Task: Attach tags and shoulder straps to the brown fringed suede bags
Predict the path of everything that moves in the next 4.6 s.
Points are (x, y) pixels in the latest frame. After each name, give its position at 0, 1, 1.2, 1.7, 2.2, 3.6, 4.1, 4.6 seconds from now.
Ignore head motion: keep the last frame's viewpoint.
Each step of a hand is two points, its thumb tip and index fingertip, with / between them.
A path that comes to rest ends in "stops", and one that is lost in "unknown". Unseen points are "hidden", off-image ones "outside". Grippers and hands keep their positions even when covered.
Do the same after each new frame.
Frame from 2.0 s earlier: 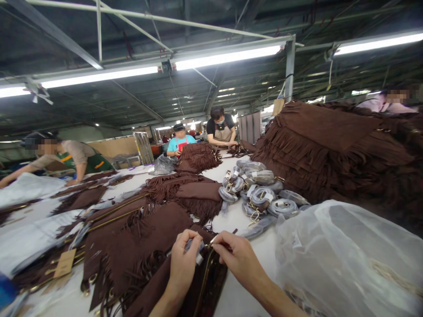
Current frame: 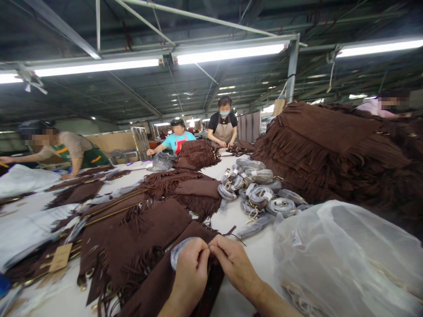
brown fringed suede bag: (177, 277) (179, 278) (183, 287) (168, 291) (179, 299) (175, 264) stops
coiled shoulder strap in plastic wrap: hidden (225, 217) (221, 226) (187, 301) hidden hidden hidden hidden
translucent plastic bag of tags: (347, 262) (347, 262) (347, 262) (347, 262) (347, 262) (347, 262) (347, 262) (341, 282)
left hand: (206, 247)/(207, 261) (189, 313)/(196, 265) (159, 269)/(167, 277) (162, 256)/(160, 275) (168, 269)/(172, 280) unknown
right hand: (210, 245)/(212, 260) (226, 224)/(224, 223) (229, 239)/(222, 227) (200, 284)/(188, 282) (190, 287)/(179, 270) unknown

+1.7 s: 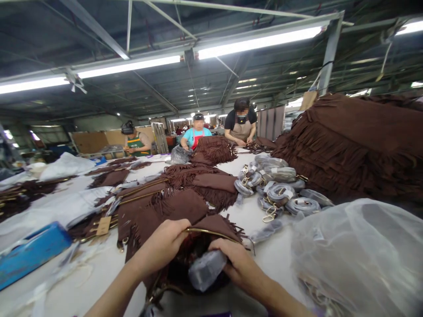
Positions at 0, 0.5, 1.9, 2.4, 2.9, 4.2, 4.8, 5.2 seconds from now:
brown fringed suede bag: (195, 255) (202, 266) (197, 239) stops
brown paper tag with string: hidden hidden hidden hidden hidden outside (409, 293) (355, 293)
translucent plastic bag of tags: (360, 260) (360, 260) (360, 260) (360, 260) (382, 292) (381, 291) (415, 297) (415, 297)
left hand: (188, 230)/(187, 244) (193, 241)/(197, 250) unknown
right hand: (219, 259)/(208, 255) (208, 262)/(198, 247) unknown

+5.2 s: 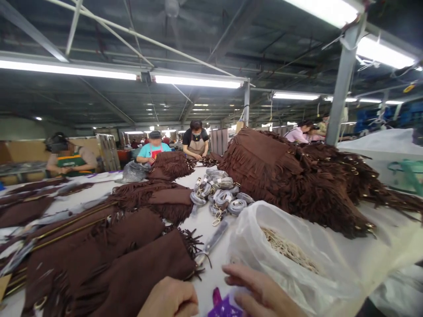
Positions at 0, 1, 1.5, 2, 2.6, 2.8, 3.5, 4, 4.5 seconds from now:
brown fringed suede bag: (142, 273) (144, 266) (149, 260) (142, 264) (137, 264) (136, 266) (134, 267) (134, 270) (134, 273)
brown paper tag with string: (253, 257) (219, 286) (213, 273) (203, 256) (203, 263) (203, 264) (204, 264) (203, 263) (203, 266)
short plastic-wrapped strap with clasp: (215, 238) (214, 225) (206, 218) (189, 204) (169, 207) (169, 208) (171, 208) (173, 210) (180, 226)
left hand: (193, 303)/outside (188, 263)/(195, 256) (192, 255)/(194, 251) (186, 232)/(185, 241) (183, 234)/(182, 240) (183, 234)/(182, 240) (183, 235)/(183, 241) (184, 235)/(183, 242) (182, 245)/(182, 240)
right hand: (227, 302)/(215, 270) (197, 240)/(199, 243) (194, 233)/(194, 239) (191, 231)/(192, 239) (190, 241)/(187, 249) (190, 243)/(186, 250) (188, 242)/(187, 248) (187, 245)/(186, 253) (191, 247)/(191, 256)

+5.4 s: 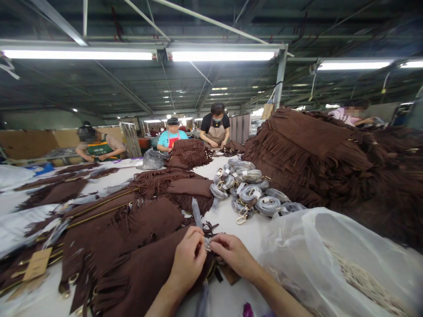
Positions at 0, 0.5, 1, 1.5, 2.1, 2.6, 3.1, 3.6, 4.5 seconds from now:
left hand: (203, 242)/(206, 251) (205, 233)/(206, 237) (209, 241)/(209, 250) (208, 240)/(209, 250) (208, 240)/(208, 249) (213, 249)/(213, 255) (217, 250)/(214, 256) (202, 239)/(203, 246) (204, 245)/(213, 251)
right hand: (211, 243)/(212, 252) (212, 243)/(211, 250) (212, 250)/(211, 258) (211, 249)/(211, 257) (212, 246)/(215, 248) (212, 244)/(214, 248) (211, 243)/(214, 248) (221, 247)/(217, 247) (216, 232)/(217, 235)

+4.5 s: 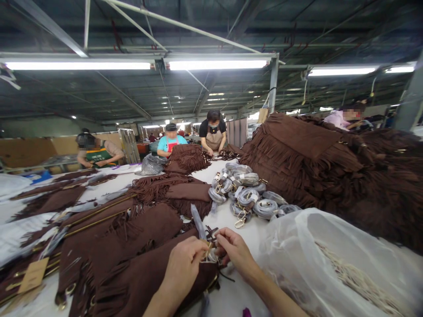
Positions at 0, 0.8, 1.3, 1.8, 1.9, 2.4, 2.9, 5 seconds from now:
brown fringed suede bag: (152, 273) (158, 274) (150, 240) hidden hidden hidden (93, 255) (93, 255)
brown fringed suede bag: (119, 238) (119, 238) (132, 242) (141, 245) (137, 248) (152, 243) (164, 261) (164, 258)
brown paper tag with string: hidden hidden (221, 198) hidden hidden hidden (138, 226) (138, 226)
short plastic-wrapped strap with clasp: (199, 225) (201, 232) (228, 229) hidden hidden hidden (154, 220) (154, 220)
left hand: (202, 250)/(211, 255) (164, 297)/(177, 284) (137, 215)/(139, 218) (90, 251)/(87, 253) (102, 254)/(98, 254) (134, 235)/(135, 225) (134, 249)/(137, 235) (146, 316)/(167, 316)

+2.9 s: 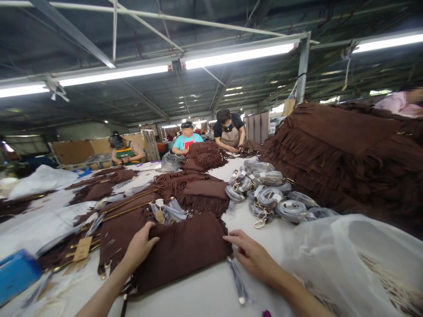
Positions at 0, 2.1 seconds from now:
left hand: (155, 237)/(158, 225) (167, 297)/(185, 300)
right hand: (241, 253)/(222, 238) (232, 229)/(232, 236)

